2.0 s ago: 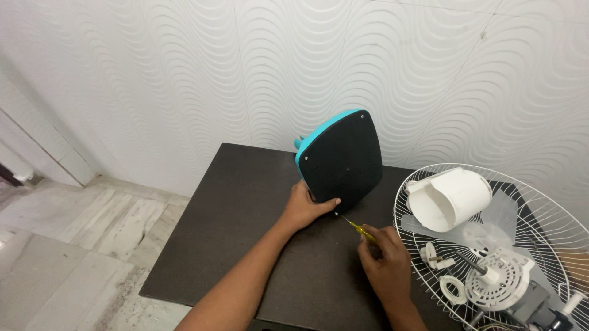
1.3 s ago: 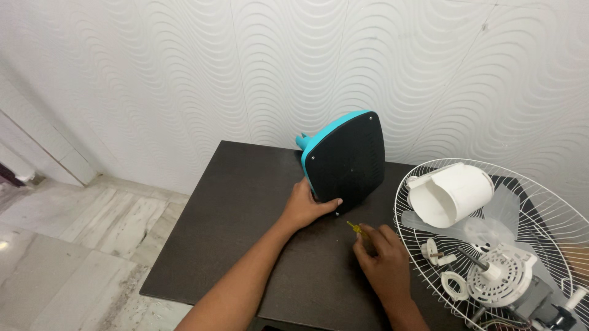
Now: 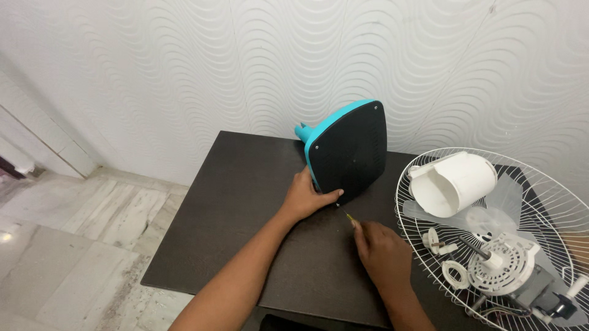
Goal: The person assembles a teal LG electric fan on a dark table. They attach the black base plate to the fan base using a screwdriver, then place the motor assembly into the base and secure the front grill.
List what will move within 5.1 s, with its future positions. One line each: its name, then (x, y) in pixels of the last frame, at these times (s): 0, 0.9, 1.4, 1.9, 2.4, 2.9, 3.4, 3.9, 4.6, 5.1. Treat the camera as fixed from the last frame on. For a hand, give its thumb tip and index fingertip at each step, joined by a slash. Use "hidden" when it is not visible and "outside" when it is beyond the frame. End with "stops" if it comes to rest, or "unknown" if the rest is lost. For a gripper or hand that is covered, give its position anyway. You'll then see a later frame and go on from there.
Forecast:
teal fan base: (344, 153) (346, 153) (345, 154) (346, 154) (347, 153) (352, 158) (352, 158) (355, 161) (348, 158) (329, 170)
yellow screwdriver: (352, 221) (359, 227) (358, 227) (357, 225) (359, 227) (351, 223) (354, 226) (357, 227) (362, 229) (363, 237)
left hand: (341, 193)/(329, 167) (343, 194)/(330, 168) (343, 194)/(332, 167) (341, 196)/(328, 170) (342, 195)/(329, 169) (342, 198)/(333, 169) (346, 194)/(334, 164) (348, 190)/(334, 162) (346, 185)/(332, 161) (302, 199)/(302, 180)
right hand: (353, 226)/(363, 225) (355, 231)/(364, 225) (354, 229)/(364, 230) (350, 229)/(364, 226) (354, 230)/(365, 226) (354, 229)/(362, 232) (352, 224)/(356, 230) (353, 239)/(355, 223) (353, 224)/(354, 221) (356, 235)/(359, 230)

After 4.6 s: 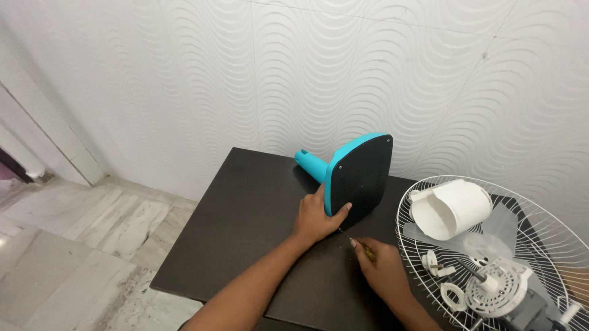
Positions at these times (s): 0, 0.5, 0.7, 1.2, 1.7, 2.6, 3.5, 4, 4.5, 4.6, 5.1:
teal fan base: (353, 178) (335, 189) (324, 200) (323, 203) (320, 205) (323, 204) (325, 208) (319, 215) stops
yellow screwdriver: (363, 247) (364, 255) (358, 264) (348, 270) (349, 272) (364, 253) (372, 247) (365, 233) (363, 235) (370, 247) (416, 268)
left hand: (351, 203)/(338, 180) (306, 215)/(308, 197) (288, 210)/(294, 194) (318, 244)/(320, 222) (323, 261)/(324, 227) (321, 260)/(336, 227) (322, 263)/(336, 225) (332, 271)/(339, 235) (328, 266)/(332, 232) (326, 260)/(328, 230) (321, 256)/(322, 236)
right hand: (354, 242)/(355, 240) (357, 253)/(360, 249) (350, 264)/(353, 260) (344, 275)/(345, 268) (343, 275)/(345, 267) (360, 254)/(359, 240) (369, 252)/(369, 229) (363, 251)/(361, 236) (364, 258)/(358, 240) (365, 258)/(360, 242) (415, 282)/(398, 250)

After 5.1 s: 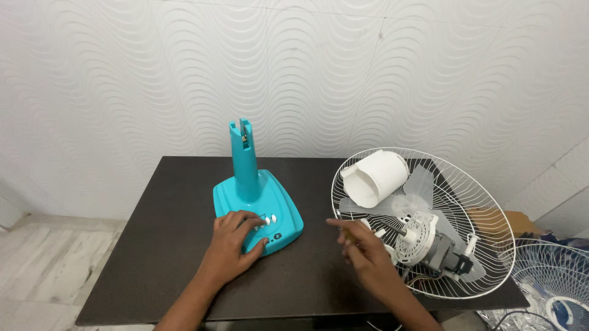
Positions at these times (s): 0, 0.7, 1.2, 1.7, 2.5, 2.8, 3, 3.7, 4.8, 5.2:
teal fan base: (253, 200) (259, 204) (259, 204) (259, 204) (259, 204) (255, 203) (252, 204) (214, 224) stops
yellow screwdriver: (348, 234) hidden hidden hidden hidden (439, 267) (393, 263) (327, 246) (319, 230) (327, 236)
fan motor assembly: (429, 246) (429, 246) (429, 246) (431, 245) (456, 238) (428, 225) (379, 222) (305, 227) (294, 224) (291, 214)
left hand: (264, 243)/(263, 225) (137, 236)/(132, 236) (192, 240)/(193, 232) (264, 265)/(264, 232) (263, 259)/(257, 241) (256, 258)/(246, 243) (253, 259)/(240, 244) (202, 254)/(175, 239) (288, 249)/(287, 200) (287, 238)/(282, 194)
right hand: (349, 247)/(331, 222) (458, 223)/(457, 214) (406, 268)/(431, 209) (409, 269)/(439, 212) (464, 249)/(488, 222) (470, 221)/(443, 230) (417, 212)/(394, 226) (328, 205)/(314, 224) (316, 197)/(303, 222) (315, 206)/(313, 226)

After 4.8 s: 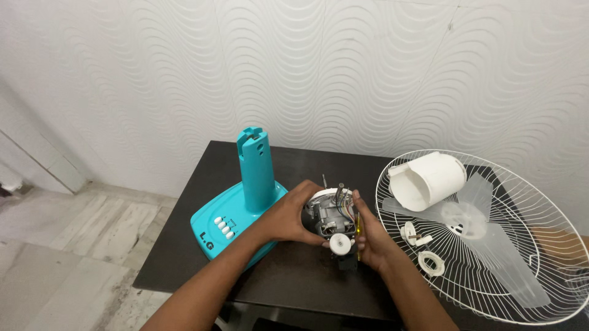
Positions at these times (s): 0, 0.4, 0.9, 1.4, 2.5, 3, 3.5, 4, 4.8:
yellow screwdriver: (358, 228) (366, 236) (380, 239) hidden (388, 230) (383, 235) (390, 230) (410, 214) (400, 212)
fan motor assembly: (332, 219) (330, 209) (324, 201) (325, 200) (336, 207) (336, 214) stops
left hand: (326, 244)/(328, 194) (325, 233)/(323, 186) (318, 218)/(315, 182) (318, 214)/(316, 186) (321, 222)/(320, 198) (323, 249)/(318, 184) (328, 241)/(330, 191) stops
right hand: (358, 193)/(341, 218) (356, 203)/(352, 223) (353, 232)/(355, 219) (334, 244)/(353, 207) (366, 206)/(367, 214) (368, 206)/(367, 216) (383, 205)/(370, 222) (383, 206)/(383, 197) (379, 203)/(369, 196)

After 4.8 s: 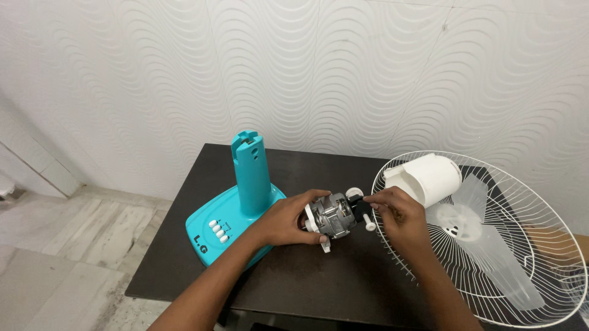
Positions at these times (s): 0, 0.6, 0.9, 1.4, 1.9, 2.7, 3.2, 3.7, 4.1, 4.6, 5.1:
teal fan base: (245, 211) (245, 211) (245, 211) (245, 211) (245, 211) (245, 211) (245, 211) (235, 212) (226, 208) stops
yellow screwdriver: (398, 215) (392, 213) (388, 211) (391, 212) (392, 225) (388, 233) (387, 232) (364, 218) (364, 218) (356, 211) (366, 212)
fan motor assembly: (332, 217) (334, 218) (334, 218) (332, 218) (335, 218) (336, 218) (338, 218) (321, 218) (324, 217) (320, 215) (317, 209)
left hand: (324, 243)/(326, 195) (324, 245)/(329, 195) (325, 245)/(330, 196) (324, 246)/(329, 194) (325, 246)/(331, 195) (323, 257)/(328, 186) (275, 183)/(222, 156) (252, 177)/(229, 157) (284, 208)/(267, 183) (320, 236)/(308, 200) (320, 231)/(301, 199)
right hand: (376, 206)/(366, 199) (364, 211)/(366, 198) (362, 210)/(364, 200) (365, 209)/(363, 199) (361, 244)/(366, 195) (359, 251)/(365, 195) (361, 253)/(360, 198) (349, 249)/(345, 196) (355, 245)/(351, 197) (354, 240)/(346, 192) (356, 225)/(355, 188)

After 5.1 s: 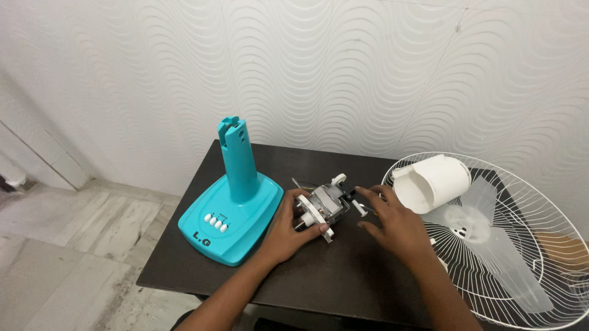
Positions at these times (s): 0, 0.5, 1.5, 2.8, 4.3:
yellow screwdriver: (372, 211) (446, 204) (493, 216) hidden (357, 239)
white plastic motor cover: (431, 183) (433, 182) (447, 191) (425, 190) (425, 190)
left hand: (326, 228)/(307, 195) (327, 223)/(310, 192) (323, 222)/(314, 187) (316, 238)/(320, 191) (328, 209)/(309, 172)
right hand: (362, 223)/(361, 186) (431, 203)/(456, 185) (483, 207)/(494, 192) (349, 228)/(359, 212) (341, 232)/(343, 232)

